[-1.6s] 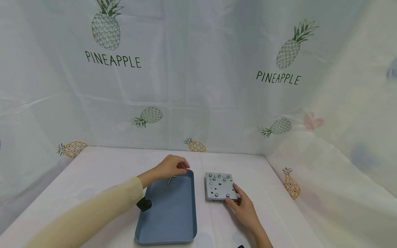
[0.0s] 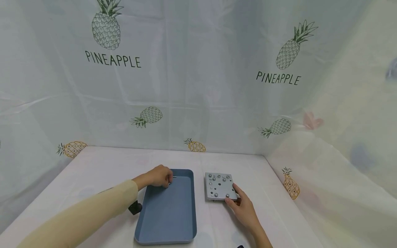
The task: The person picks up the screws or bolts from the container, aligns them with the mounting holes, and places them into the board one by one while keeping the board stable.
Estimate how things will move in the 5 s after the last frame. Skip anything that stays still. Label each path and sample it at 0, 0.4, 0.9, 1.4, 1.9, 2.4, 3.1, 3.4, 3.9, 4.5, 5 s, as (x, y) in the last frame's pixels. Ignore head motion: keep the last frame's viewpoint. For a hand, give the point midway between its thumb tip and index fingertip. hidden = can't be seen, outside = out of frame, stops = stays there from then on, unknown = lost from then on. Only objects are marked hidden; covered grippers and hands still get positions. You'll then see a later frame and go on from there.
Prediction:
small silver screw: (169, 183) hidden hidden hidden (183, 180) (193, 180) (206, 184) (209, 186) (210, 188) stops
left hand: (167, 187) (166, 187) (166, 186) (173, 185) (182, 183) (194, 181) (207, 186) (210, 188) (210, 190) (213, 190) (215, 191)

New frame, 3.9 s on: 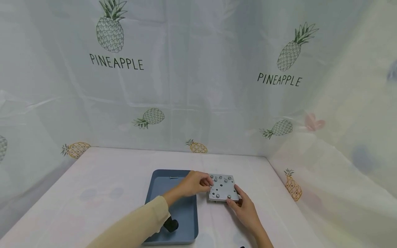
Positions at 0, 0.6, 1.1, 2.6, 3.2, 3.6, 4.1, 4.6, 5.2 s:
left hand: (212, 191) (215, 191) (216, 192) (214, 191) (183, 174) (173, 178) unknown

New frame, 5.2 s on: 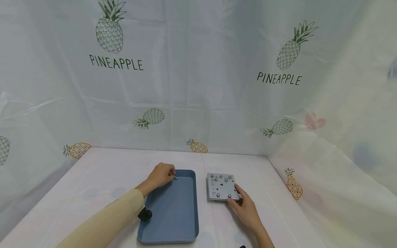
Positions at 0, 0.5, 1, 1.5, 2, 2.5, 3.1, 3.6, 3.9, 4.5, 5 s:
small silver screw: (175, 177) (176, 176) (180, 174) (185, 172) (192, 172) (203, 175) (213, 179) (216, 183) (217, 185) (218, 187) (218, 188)
left hand: (173, 178) (176, 176) (181, 173) (186, 171) (194, 171) (205, 174) (214, 177) (218, 182) (220, 185) (221, 187) (221, 188)

